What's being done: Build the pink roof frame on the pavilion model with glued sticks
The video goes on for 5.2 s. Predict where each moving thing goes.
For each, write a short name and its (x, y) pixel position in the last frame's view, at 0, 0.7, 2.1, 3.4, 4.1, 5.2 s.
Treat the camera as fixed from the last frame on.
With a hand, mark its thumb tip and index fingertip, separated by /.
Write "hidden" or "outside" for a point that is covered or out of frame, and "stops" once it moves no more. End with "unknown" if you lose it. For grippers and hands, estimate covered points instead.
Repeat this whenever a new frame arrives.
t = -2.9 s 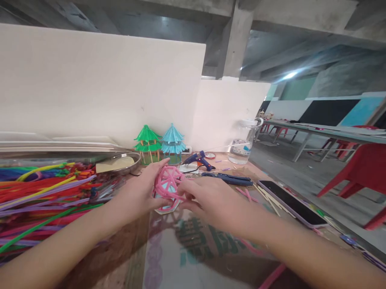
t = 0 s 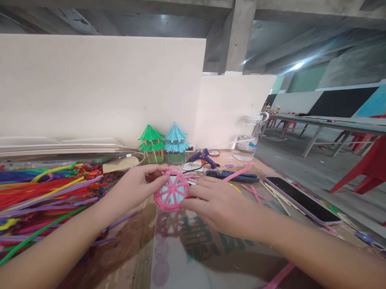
pink pipe-cleaner pavilion model: (171, 190) (177, 186) stops
left hand: (173, 175)/(174, 174) (176, 185)/(177, 186) (171, 183)/(171, 181) (172, 184)/(175, 191) (170, 172)/(171, 162) (171, 180)/(167, 182)
right hand: (192, 204)/(185, 209) (194, 186)/(184, 192) (193, 186)/(180, 186) (194, 194)/(181, 196) (194, 190)/(181, 193) (194, 186)/(180, 184)

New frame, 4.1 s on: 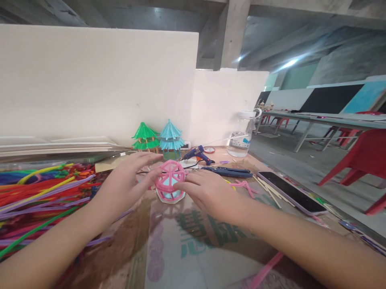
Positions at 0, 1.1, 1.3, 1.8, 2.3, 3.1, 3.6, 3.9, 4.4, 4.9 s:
left hand: (163, 169)/(165, 160) (164, 178)/(160, 180) (166, 177)/(152, 182) (164, 170)/(170, 165) (168, 175)/(165, 177) (166, 183)/(170, 159) (173, 191)/(169, 161) (173, 195)/(173, 164) (175, 186)/(173, 164) (174, 187)/(174, 165)
right hand: (188, 187)/(175, 191) (188, 184)/(174, 182) (187, 183)/(174, 181) (187, 182)/(174, 181) (188, 183)/(174, 181) (188, 182)/(174, 179) (188, 185)/(179, 188) (185, 191)/(179, 194) (187, 188)/(180, 192) (190, 180)/(183, 187)

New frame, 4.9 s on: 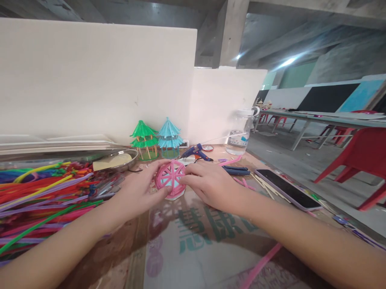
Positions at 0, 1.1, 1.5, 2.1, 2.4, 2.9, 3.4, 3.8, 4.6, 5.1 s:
left hand: (172, 184)/(173, 162) (164, 175)/(167, 180) (166, 179)/(166, 182) (164, 185)/(168, 187) (164, 171)/(171, 165) (167, 176)/(167, 182) (167, 176)/(150, 191) (167, 177)/(171, 176) (157, 179)/(163, 187) (159, 176)/(164, 175)
right hand: (188, 178)/(181, 185) (173, 193)/(183, 200) (173, 187)/(172, 186) (170, 193)/(173, 199) (171, 192)/(177, 203) (171, 194)/(171, 200) (171, 192)/(171, 200) (168, 191)/(170, 200) (160, 191)/(160, 199) (166, 184)/(172, 200)

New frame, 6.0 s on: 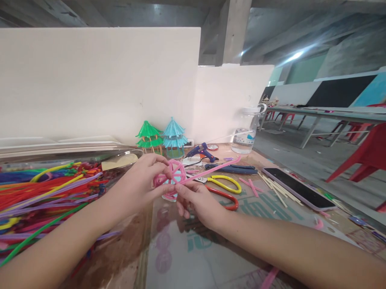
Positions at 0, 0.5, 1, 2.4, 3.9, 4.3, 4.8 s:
pink pipe-cleaner pavilion model: (174, 180) (174, 180) (174, 179) (166, 181) (167, 190) (169, 192) (169, 195)
scissors with yellow and red handles: (212, 185) (212, 185) (212, 185) (208, 185) (208, 177) (207, 179) (208, 182)
left hand: (174, 181)/(170, 181) (172, 181)/(167, 182) (174, 179)/(169, 168) (172, 187)/(156, 157) (172, 192)/(170, 173) (173, 196)/(171, 174) (175, 199)/(173, 175)
right hand: (174, 184)/(173, 197) (175, 182)/(176, 196) (173, 180)/(176, 194) (217, 192)/(206, 178) (203, 182)/(203, 172) (202, 184)/(202, 174) (207, 186)/(205, 177)

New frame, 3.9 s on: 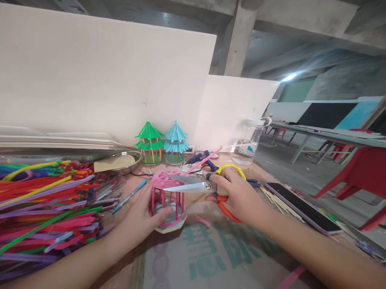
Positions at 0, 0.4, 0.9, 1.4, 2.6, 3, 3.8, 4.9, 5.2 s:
pink pipe-cleaner pavilion model: (168, 200) (169, 203) (170, 207) (168, 202) (162, 187) (166, 187) (169, 190) (174, 192) (177, 194)
scissors with yellow and red handles: (212, 188) (211, 190) (212, 194) (211, 190) (195, 226) (194, 224) (197, 225) stops
left hand: (174, 203)/(172, 181) (176, 208)/(172, 182) (178, 212)/(176, 183) (174, 206)/(171, 182) (162, 194)/(158, 178) (164, 197)/(162, 174) (166, 199)/(168, 178) (170, 204)/(173, 181) (168, 204)/(169, 179)
right hand: (206, 194)/(207, 182) (206, 196)/(206, 184) (211, 198)/(209, 188) (210, 196)/(210, 187) (199, 219)/(187, 212) (200, 217)/(188, 211) (180, 197)/(183, 188) (196, 194)/(183, 202) (194, 192)/(183, 202)

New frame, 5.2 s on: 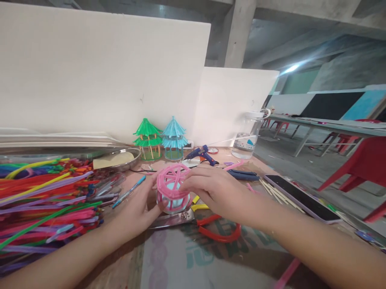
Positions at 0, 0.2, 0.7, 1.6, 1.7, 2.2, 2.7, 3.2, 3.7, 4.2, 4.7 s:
pink pipe-cleaner pavilion model: (174, 188) (175, 188) (173, 188) (171, 191) (171, 190) (172, 187) (172, 188) (171, 187) (162, 183) stops
left hand: (165, 199)/(166, 174) (158, 192)/(165, 182) (162, 199)/(176, 204) (164, 199)/(169, 208) (163, 196)/(170, 206) (168, 197)/(168, 209) (168, 197)/(165, 210) (168, 193)/(160, 204) (164, 186)/(156, 196) (160, 187)/(157, 196) (159, 190)/(159, 199)
right hand: (189, 186)/(179, 196) (189, 188)/(177, 197) (187, 201)/(177, 211) (182, 204)/(182, 208) (184, 202)/(182, 206) (184, 200)/(179, 204) (189, 195)/(184, 200) (191, 185)/(185, 187) (215, 159)/(212, 157) (207, 160)/(206, 154) (205, 158)/(205, 157)

